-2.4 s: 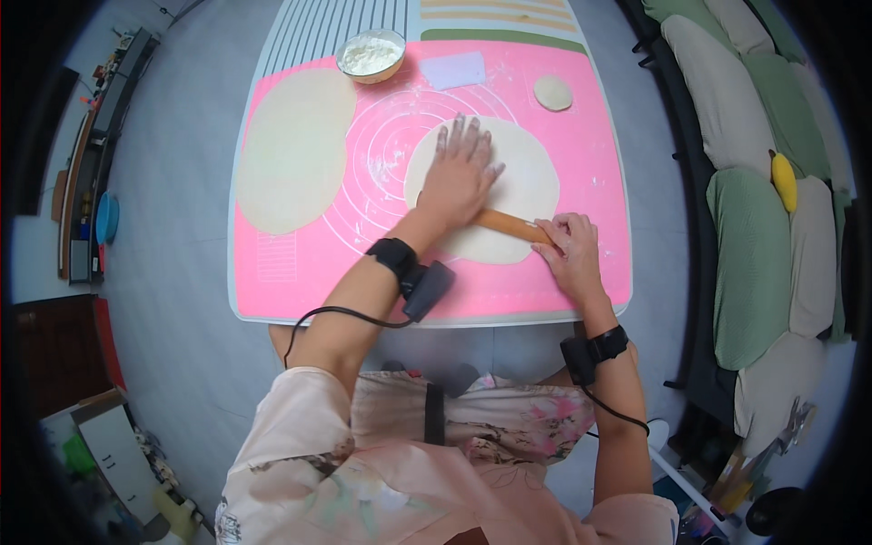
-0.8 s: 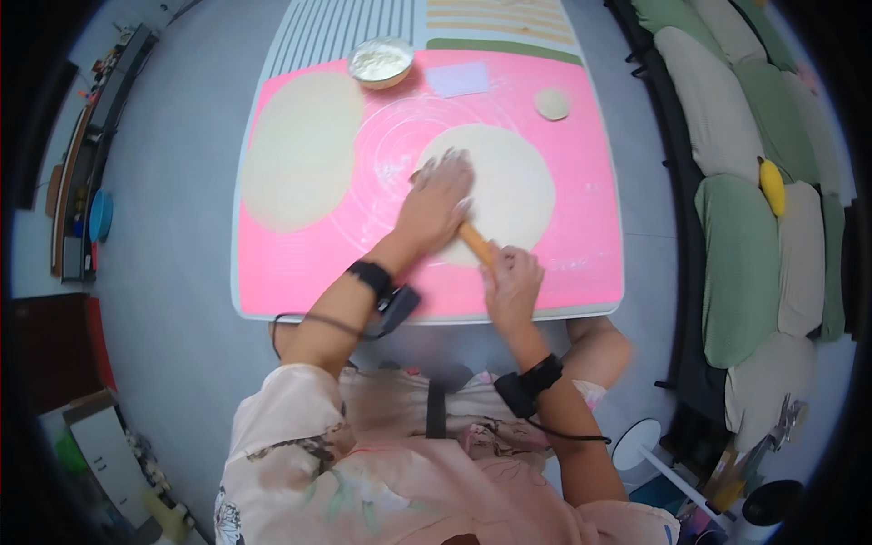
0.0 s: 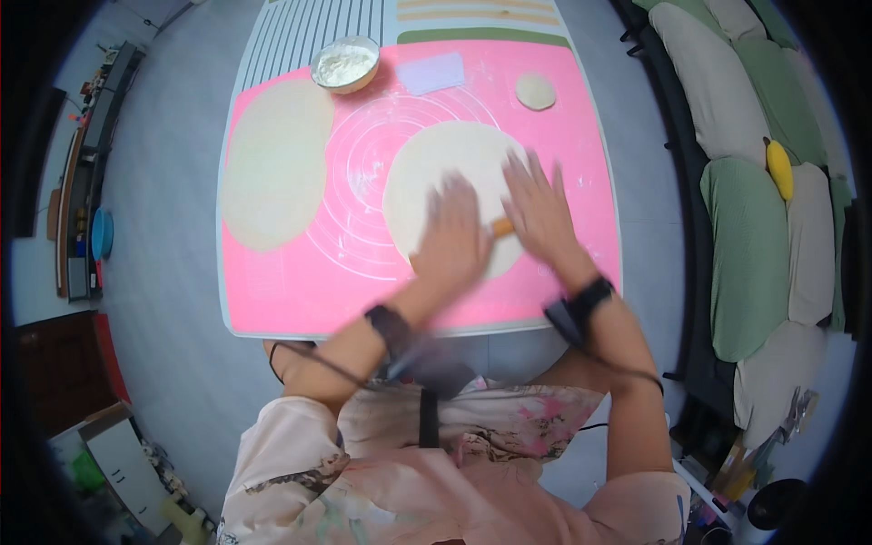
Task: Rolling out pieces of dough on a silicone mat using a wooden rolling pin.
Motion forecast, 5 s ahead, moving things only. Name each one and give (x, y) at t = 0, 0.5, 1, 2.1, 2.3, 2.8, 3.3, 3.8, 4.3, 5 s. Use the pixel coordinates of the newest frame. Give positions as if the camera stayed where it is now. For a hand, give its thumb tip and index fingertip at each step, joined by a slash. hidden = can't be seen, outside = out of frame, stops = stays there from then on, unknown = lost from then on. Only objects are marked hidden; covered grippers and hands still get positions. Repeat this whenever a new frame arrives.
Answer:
wooden rolling pin: (478, 236) (481, 202) (481, 252) (467, 205) (483, 198) (464, 204) (477, 217) (478, 213) (472, 186) (456, 222)
round rolled dough sheet: (459, 199) (459, 199) (459, 199) (459, 199) (464, 205) (463, 203) (497, 206) (471, 229) (466, 168) (456, 199)
left hand: (488, 234)/(470, 187) (468, 173)/(442, 138) (472, 205)/(459, 169) (382, 181)/(370, 170) (406, 178)/(388, 170) (398, 173)/(382, 170) (464, 180)/(443, 140) (405, 197)/(421, 170) (421, 201)/(421, 174) (449, 166)/(441, 132)
right hand: (507, 206)/(512, 167) (491, 142)/(502, 107) (534, 261)/(528, 235) (477, 264)/(487, 235) (492, 242)/(509, 217) (471, 267)/(491, 241) (472, 273)/(498, 248) (544, 242)/(533, 223) (533, 209)/(532, 172) (497, 247)/(496, 221)

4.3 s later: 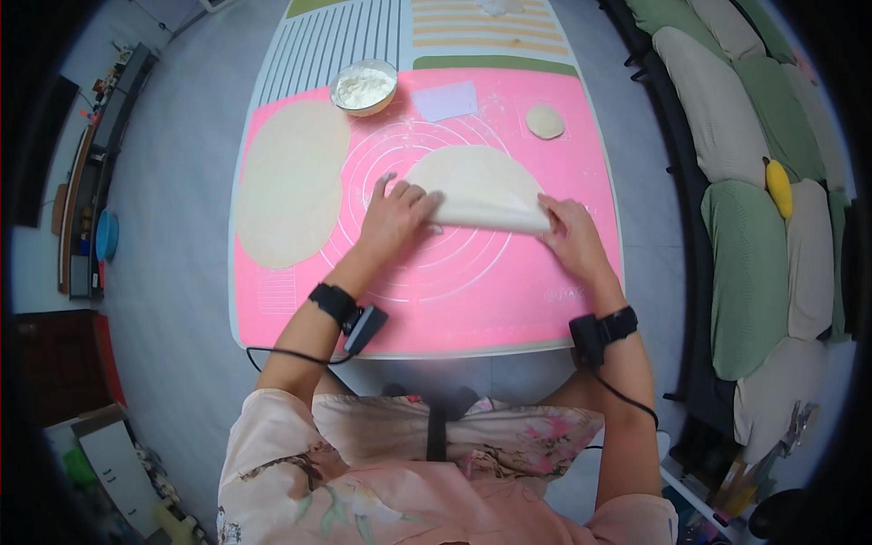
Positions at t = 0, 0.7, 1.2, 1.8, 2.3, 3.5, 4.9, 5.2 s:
wooden rolling pin: (484, 211) (468, 246) (459, 251) (498, 244) (495, 270) (500, 209) (526, 296) (485, 259)
round rolled dough sheet: (480, 195) (470, 226) stops
left hand: (434, 225)/(436, 199) (463, 192)/(455, 158) (464, 220)/(461, 177) (484, 214)/(473, 176) (490, 262)/(473, 220) (501, 341)/(508, 297) (510, 307)/(512, 260) (476, 215)/(460, 174)
right hand: (542, 235)/(542, 199) (507, 271)/(507, 246) (498, 281)/(499, 257) (522, 217)/(527, 184) (519, 264)/(533, 220) (522, 226)/(520, 203) (557, 295)/(555, 266) (523, 270)/(514, 245)

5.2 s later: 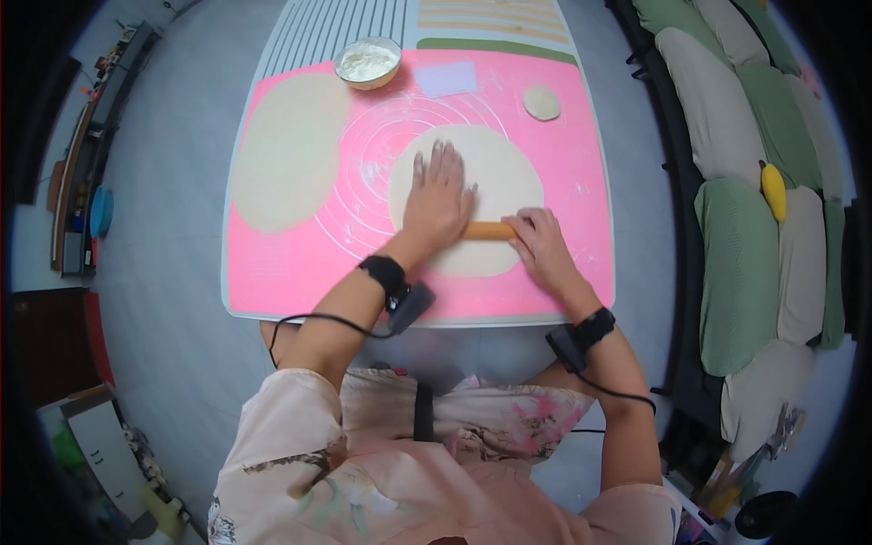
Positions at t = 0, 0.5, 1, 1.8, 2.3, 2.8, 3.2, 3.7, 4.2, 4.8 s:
wooden rolling pin: (478, 232) (446, 232) (463, 186) (430, 179) (477, 199) (480, 210) (477, 236) (482, 149) (460, 252) (436, 262)
round rolled dough sheet: (467, 200) (467, 200) (467, 200) (467, 200) (466, 201) (497, 205) (479, 237) (477, 137) (463, 186) (464, 190)
left hand: (471, 188)/(458, 149) (463, 206)/(456, 164) (489, 171)/(486, 135) (429, 169)/(439, 139) (407, 163)/(392, 157) (479, 178)/(478, 134) (414, 199)/(437, 175) (419, 158)/(423, 132) (411, 216)/(408, 190) (427, 265)/(429, 221)
right hand: (515, 245)/(508, 220) (470, 258)/(472, 229) (469, 228)/(479, 206) (422, 223)/(442, 195) (466, 244)/(489, 221) (460, 256)/(489, 232) (525, 263)/(520, 235) (529, 178)/(533, 140) (509, 271)/(508, 246) (475, 288)/(474, 261)

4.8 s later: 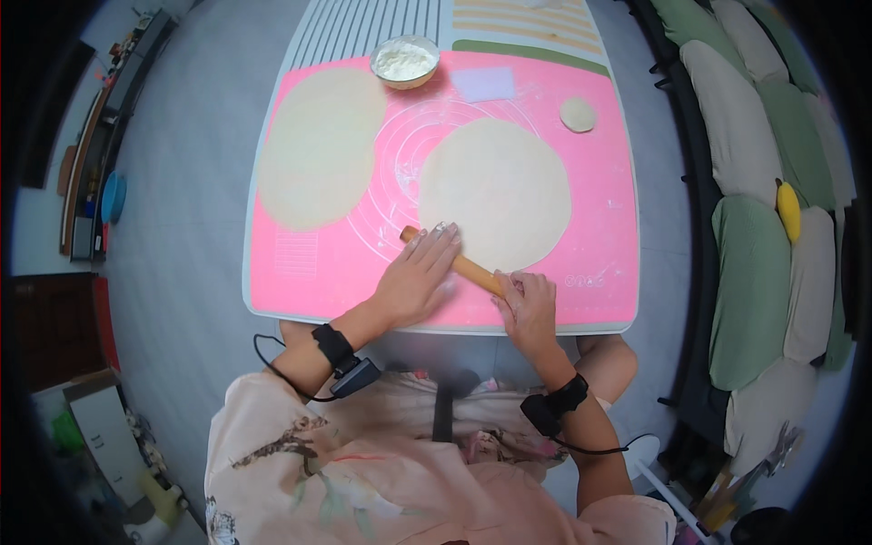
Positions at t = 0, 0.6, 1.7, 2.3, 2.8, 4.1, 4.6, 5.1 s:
wooden rolling pin: (465, 267) (501, 270) (498, 165) (479, 172) (469, 163) (492, 162) (449, 190) (430, 217)
left hand: (456, 270)/(459, 226) (501, 268)/(494, 221) (473, 176)/(483, 154) (372, 235)/(382, 219) (368, 239)/(372, 220) (532, 152)/(530, 122) (497, 184)/(506, 151) (448, 218)/(452, 176)
right hand: (501, 295)/(502, 268) (525, 280)/(530, 246) (542, 183)/(534, 154) (475, 185)/(463, 149) (458, 121)/(474, 84) (506, 188)/(513, 166) (476, 233)/(480, 210) (458, 258)/(467, 229)

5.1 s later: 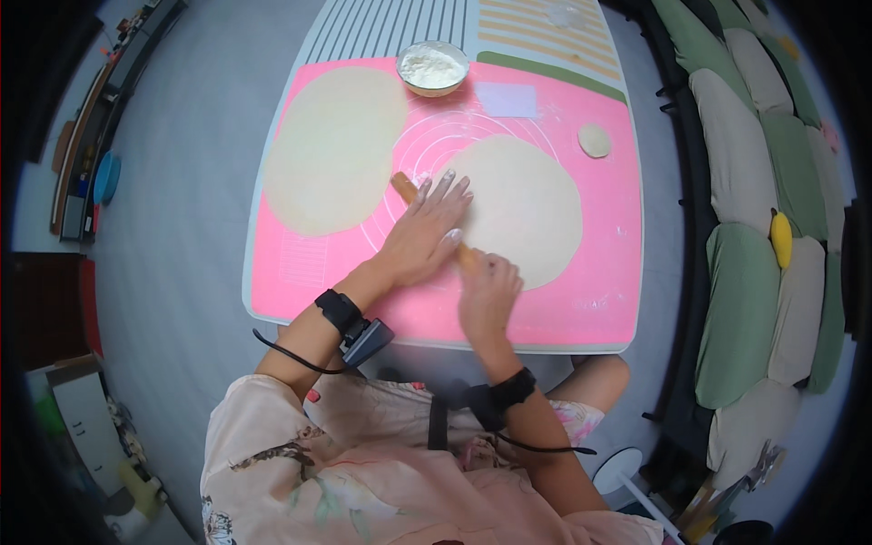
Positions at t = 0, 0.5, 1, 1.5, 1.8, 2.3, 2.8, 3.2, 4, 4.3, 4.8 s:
wooden rolling pin: (443, 233) (514, 197) (499, 245) (531, 205) (512, 207) (522, 243) (366, 123) (306, 238) (584, 215) (605, 224) (612, 225)
round rolled dough sheet: (507, 213) (507, 213) (507, 213) (504, 214) (513, 218) (520, 234) (376, 134) (318, 217) stops
left hand: (463, 236)/(470, 194) (448, 228)/(457, 197) (421, 201)/(421, 183) (445, 174)/(429, 155) (482, 176)/(467, 143) (461, 199)/(489, 170) (314, 145)/(319, 108) (285, 252)/(283, 223) (412, 209)/(421, 192) (433, 87)/(440, 73) (471, 94)/(474, 93)
right hand: (466, 275)/(478, 247) (508, 187)/(545, 159) (499, 277)/(517, 237) (524, 249)/(541, 231) (512, 261)/(532, 244) (556, 279)/(541, 275) (447, 137)/(455, 137) (381, 245)/(382, 220) (586, 264)/(596, 253) (608, 274)/(619, 265) (619, 277)/(628, 268)

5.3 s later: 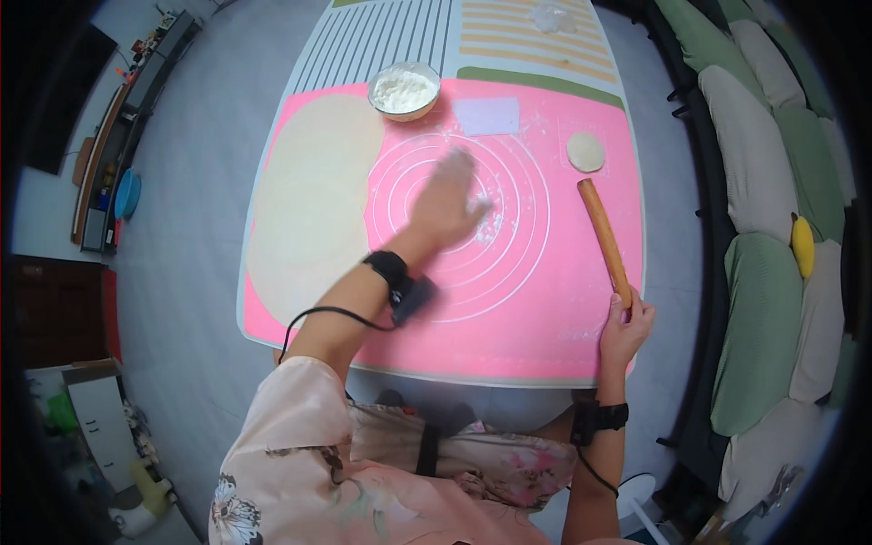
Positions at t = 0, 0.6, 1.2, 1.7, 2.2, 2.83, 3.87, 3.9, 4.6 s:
white plastic dough scraper: (488, 116) (496, 118) (547, 81) (495, 99) (432, 142) (499, 204) (404, 252) (401, 253) (474, 301)
left hand: (485, 211)/(470, 164) (499, 247)/(495, 198) (489, 236)/(485, 195) (487, 233)/(472, 184) (488, 237)/(479, 206) (421, 242)/(410, 209) (344, 232)/(341, 206) (343, 232)/(339, 206) (404, 294)/(396, 250)
right hand: (619, 298)/(633, 287) (522, 149)/(509, 120) (558, 101)/(550, 84) (514, 100)/(504, 93) (461, 145)/(448, 139) (537, 194)/(517, 181) (418, 235)/(405, 239) (416, 237)/(403, 241) (475, 285)/(471, 281)

